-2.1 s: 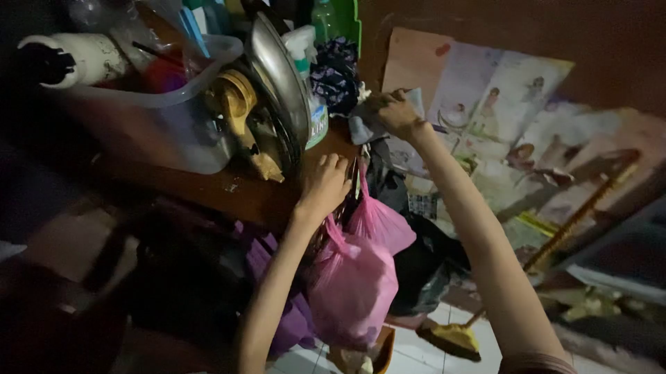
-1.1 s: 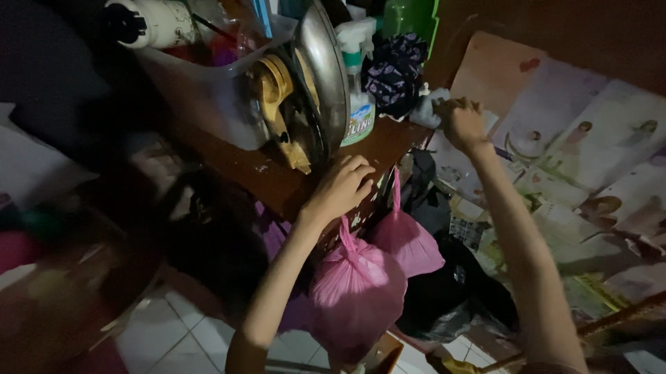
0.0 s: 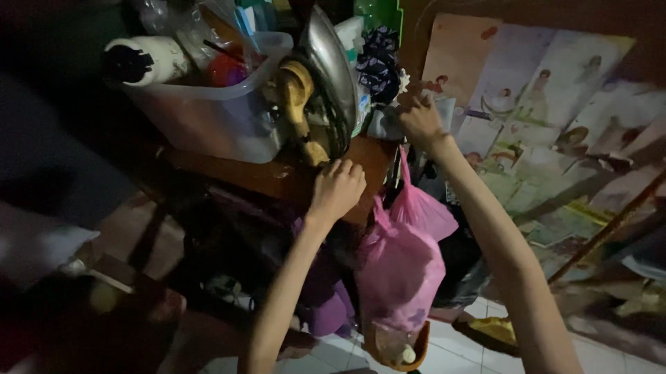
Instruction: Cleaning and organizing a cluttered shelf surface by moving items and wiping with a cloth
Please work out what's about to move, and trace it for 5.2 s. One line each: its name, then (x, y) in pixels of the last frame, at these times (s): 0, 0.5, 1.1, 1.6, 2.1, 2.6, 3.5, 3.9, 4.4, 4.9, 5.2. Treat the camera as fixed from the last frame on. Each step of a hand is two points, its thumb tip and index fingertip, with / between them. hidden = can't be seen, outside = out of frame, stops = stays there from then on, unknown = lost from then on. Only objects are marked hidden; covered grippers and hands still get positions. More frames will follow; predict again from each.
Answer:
gray-blue cleaning cloth: (395, 121) (383, 155) (381, 163) (377, 153) (382, 131) (384, 135) (381, 138) (377, 153) (389, 118) (356, 186) (356, 189)
left hand: (360, 173)/(352, 174) (354, 205)/(349, 177) (359, 218)/(349, 181) (356, 214)/(347, 179) (355, 214)/(347, 181) (353, 211)/(341, 178) (355, 209)/(342, 177) (355, 212)/(340, 177) (355, 207)/(342, 176) (321, 180)/(329, 170) (325, 198)/(331, 183)
right hand: (407, 126)/(410, 124) (395, 165)/(386, 152) (393, 171)/(387, 165) (388, 170)/(378, 151) (398, 144)/(390, 129) (397, 146)/(385, 130) (397, 148)/(381, 135) (386, 163)/(374, 148) (397, 123)/(390, 116) (373, 205)/(360, 184) (373, 216)/(352, 179)

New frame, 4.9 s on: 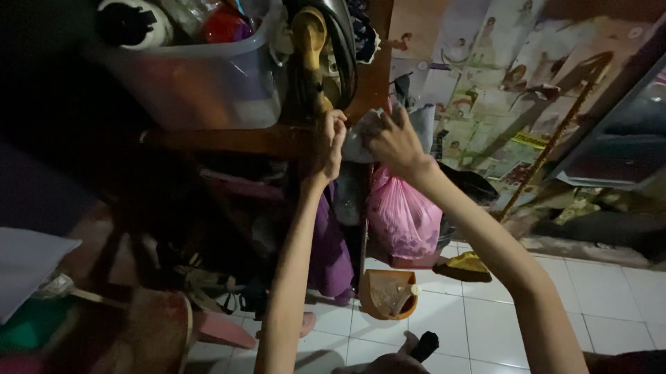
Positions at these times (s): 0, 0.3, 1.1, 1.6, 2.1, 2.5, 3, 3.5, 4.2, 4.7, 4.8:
gray-blue cleaning cloth: (366, 135) (367, 137) (404, 200) (394, 251) (413, 214) (412, 206) (419, 185) (427, 155) (385, 241) (448, 210) (439, 189)
left hand: (346, 124)/(345, 118) (348, 143)/(346, 133) (368, 207)/(355, 195) (386, 208)/(382, 204) (384, 200)/(390, 186) (376, 199)/(387, 186) (369, 198)/(380, 187) (374, 190)/(383, 176) (376, 188)/(383, 176) (375, 187)/(378, 173) (374, 186)/(377, 170)
right hand: (385, 149)/(369, 133) (387, 159)/(362, 128) (428, 208)/(407, 185) (395, 273)/(398, 242) (426, 216)/(411, 210) (427, 215)/(415, 203) (434, 191)/(427, 175) (423, 165)/(431, 144) (389, 262)/(380, 250) (440, 217)/(451, 209) (436, 203)/(446, 190)

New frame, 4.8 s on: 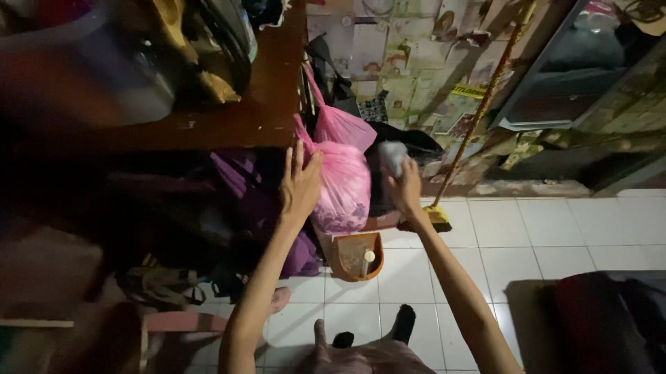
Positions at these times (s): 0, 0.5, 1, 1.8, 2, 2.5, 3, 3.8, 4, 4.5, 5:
gray-blue cleaning cloth: (392, 160) (399, 176) (443, 133) (432, 108) (426, 97) (428, 103) (429, 92) (466, 107) (461, 112) (444, 150) (348, 183)
left hand: (317, 171)/(318, 152) (329, 163)/(330, 142) (448, 130)/(433, 138) (423, 106)/(416, 109) (437, 97)/(429, 86) (413, 106)/(407, 93) (450, 106)/(452, 93) (431, 111)/(406, 119) (435, 113)/(423, 122) (447, 139)/(429, 137) (306, 171)/(303, 167)
right hand: (391, 175)/(400, 159) (401, 161)/(396, 163) (463, 114)/(440, 115) (444, 89)/(430, 97) (437, 84)/(421, 91) (437, 87)/(418, 95) (443, 89)/(425, 90) (474, 91)/(462, 94) (483, 99)/(468, 102) (469, 144)/(449, 144) (361, 202)/(358, 155)

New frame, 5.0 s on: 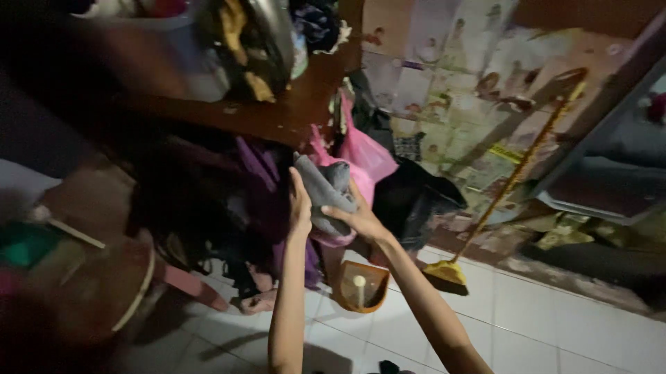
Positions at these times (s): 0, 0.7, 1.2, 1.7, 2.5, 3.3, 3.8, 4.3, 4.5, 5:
gray-blue cleaning cloth: (326, 193) (253, 122) (236, 128) (245, 128) (240, 127) (264, 122) (302, 106) (317, 84) (310, 107) (318, 63)
left hand: (293, 171)/(299, 169) (192, 184)/(194, 178) (200, 127)/(200, 114) (203, 126)/(194, 129) (196, 117)/(192, 125) (196, 116)/(198, 126) (197, 121)/(201, 119) (271, 131)/(257, 100) (284, 121)/(267, 78) (282, 115)/(274, 75)
right hand: (324, 210)/(338, 170) (267, 141)/(253, 122) (228, 149)/(219, 134) (234, 147)/(233, 140) (231, 144)/(226, 131) (273, 143)/(264, 135) (311, 105)/(302, 99) (330, 88)/(318, 80) (323, 118)/(311, 112) (326, 74)/(314, 66)

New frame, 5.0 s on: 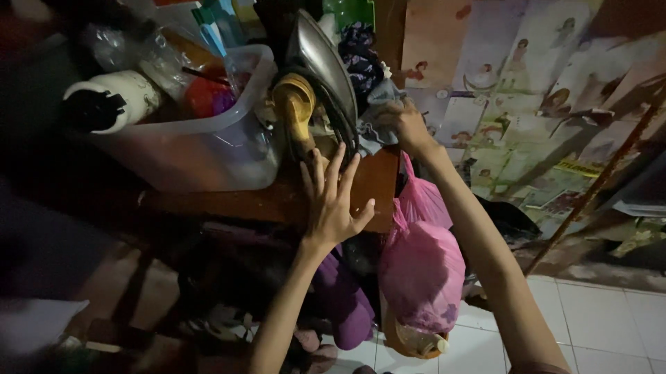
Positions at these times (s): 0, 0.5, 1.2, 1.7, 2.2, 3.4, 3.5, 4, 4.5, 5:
gray-blue cleaning cloth: (378, 117) (385, 129) (385, 131) (386, 167) (387, 168) (358, 95) (372, 121) (381, 34) (362, 105) (394, 114)
left hand: (374, 200)/(356, 154) (374, 204)/(357, 157) (323, 179)/(296, 167) (271, 168)/(175, 169) (268, 169)/(173, 170) (317, 117)/(265, 108) (315, 119)/(266, 109) (315, 119)/(269, 108) (317, 116)/(271, 105) (313, 118)/(260, 109)
right hand: (389, 128)/(373, 122) (406, 139)/(388, 131) (404, 136)/(390, 131) (419, 161)/(392, 158) (427, 157)/(397, 154) (370, 129)/(348, 101) (383, 150)/(360, 126) (393, 38)/(383, 15) (383, 133)/(364, 105) (419, 105)/(410, 102)

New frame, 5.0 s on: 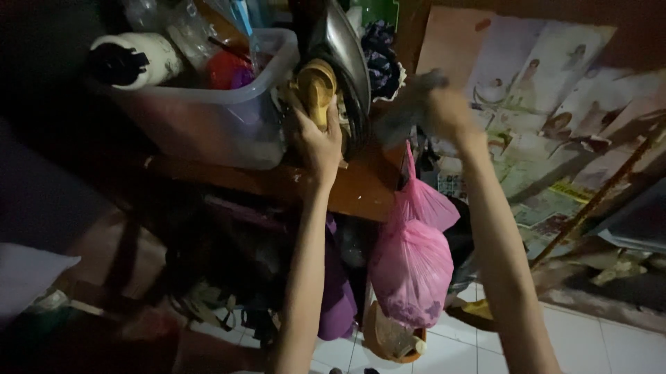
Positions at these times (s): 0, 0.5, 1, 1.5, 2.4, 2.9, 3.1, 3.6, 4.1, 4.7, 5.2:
gray-blue cleaning cloth: (410, 108) (362, 51) (391, 141) (397, 125) (377, 153) (333, 157) stops
clear plastic bin of items: (203, 107) (203, 107) (203, 107) (203, 107) (203, 107) (199, 106) (194, 107) (182, 112) (169, 119) (161, 112) (137, 115)
left hand: (334, 100)/(286, 84) (335, 102)/(288, 86) (329, 103)/(284, 86) (286, 125)/(253, 101) (107, 133)/(96, 122) (140, 97)/(122, 90) (137, 96)/(121, 79) (136, 104)/(126, 93) (127, 115)/(88, 119) (152, 117)/(120, 124) (174, 102)/(151, 107)
right hand: (432, 107)/(424, 104) (385, 94)/(360, 66) (404, 161)/(390, 154) (395, 153)/(380, 132) (405, 159)/(389, 148) (392, 154)/(365, 135) (289, 153)/(264, 147) (216, 156)/(181, 120) (219, 159)/(199, 114) (195, 158)/(227, 91) (195, 139)/(227, 69)

